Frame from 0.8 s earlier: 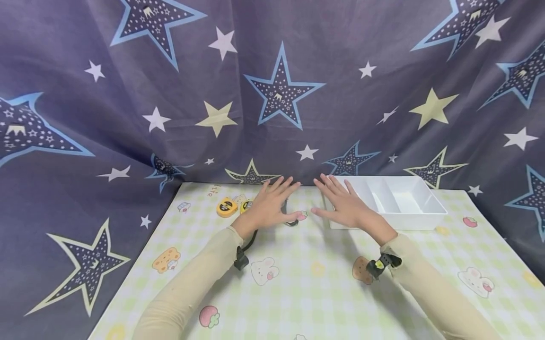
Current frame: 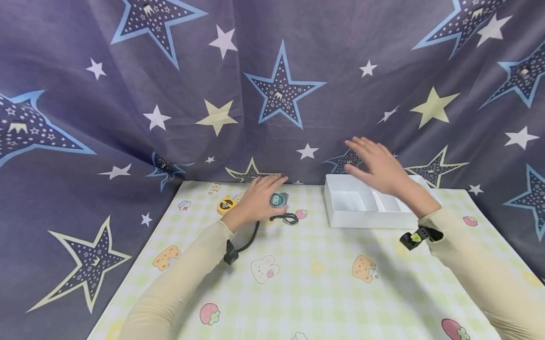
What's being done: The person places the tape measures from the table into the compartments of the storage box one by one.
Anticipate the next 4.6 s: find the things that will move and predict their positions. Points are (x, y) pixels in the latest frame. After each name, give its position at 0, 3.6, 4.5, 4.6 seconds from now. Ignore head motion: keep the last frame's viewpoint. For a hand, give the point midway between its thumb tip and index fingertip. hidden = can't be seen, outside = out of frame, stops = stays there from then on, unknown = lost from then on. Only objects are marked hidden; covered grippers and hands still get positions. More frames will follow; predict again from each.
white compartment storage box: (383, 202) (357, 205) (346, 206) (345, 207)
left hand: (281, 192) (273, 202) stops
right hand: (339, 155) (404, 205) (388, 202) (387, 199)

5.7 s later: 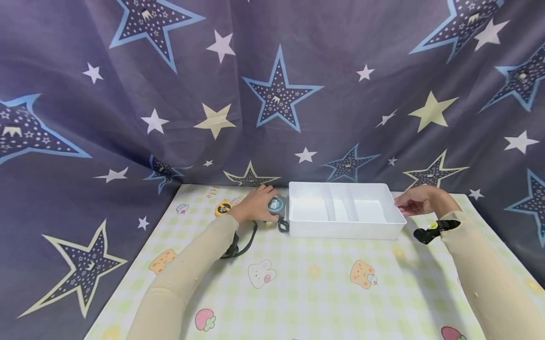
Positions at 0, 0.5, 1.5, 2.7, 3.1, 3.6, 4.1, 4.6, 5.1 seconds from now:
gray and teal tape measure: (276, 205) (276, 206) (274, 207) (269, 200) (265, 192) (267, 177) (282, 156) (301, 151) (313, 167)
left hand: (273, 205) (273, 207) (270, 208) (265, 201) (261, 192) (261, 178) (276, 160) (295, 155) (306, 169)

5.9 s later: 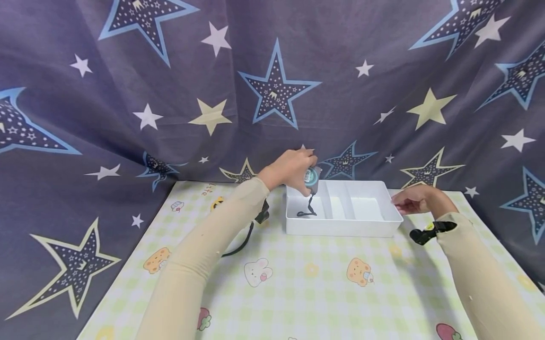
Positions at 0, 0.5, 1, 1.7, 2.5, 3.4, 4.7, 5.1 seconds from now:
gray and teal tape measure: (312, 178) (313, 180) (318, 187) (322, 190) (319, 194) (315, 194) (314, 197) (312, 198)
left hand: (304, 179) (306, 182) (311, 187) (316, 188) (312, 193) (307, 195) stops

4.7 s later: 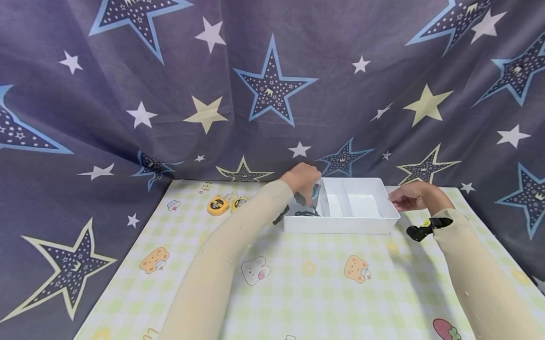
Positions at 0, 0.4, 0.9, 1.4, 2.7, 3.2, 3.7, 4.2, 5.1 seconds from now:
gray and teal tape measure: (311, 195) (309, 196) (308, 197) (306, 200) (304, 203) stops
left hand: (304, 194) (302, 195) (301, 195) (301, 197) (302, 197) (302, 192) (302, 194) (304, 187) (260, 186)

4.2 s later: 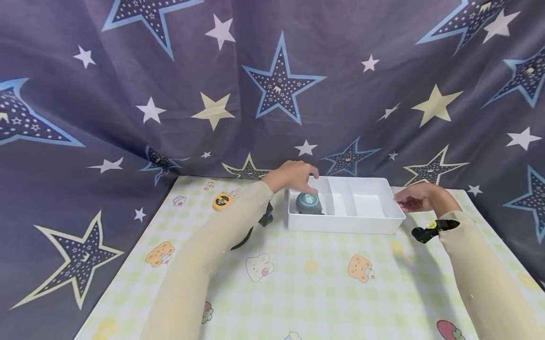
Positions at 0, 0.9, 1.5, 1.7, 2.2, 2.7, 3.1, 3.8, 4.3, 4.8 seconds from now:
left hand: (310, 185) (265, 183) (254, 193) (252, 195) (250, 203) (250, 203) (247, 204) stops

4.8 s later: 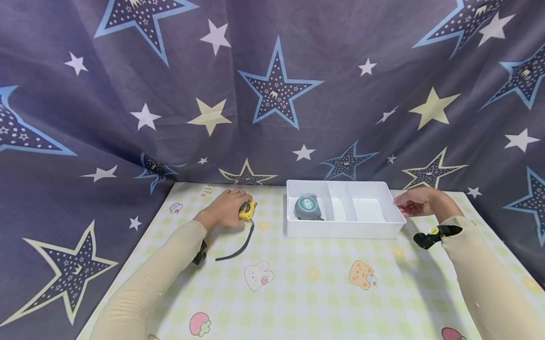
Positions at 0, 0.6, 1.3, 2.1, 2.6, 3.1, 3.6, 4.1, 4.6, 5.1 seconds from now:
yellow tape measure with black strap: (246, 210) (245, 210) (244, 209) (248, 201) (249, 196) (251, 194) (254, 193) (255, 189) (258, 180) (267, 170)
left hand: (242, 211) (241, 212) (239, 211) (246, 204) (245, 199) (247, 197) (251, 197) (250, 193) (252, 183) (260, 173)

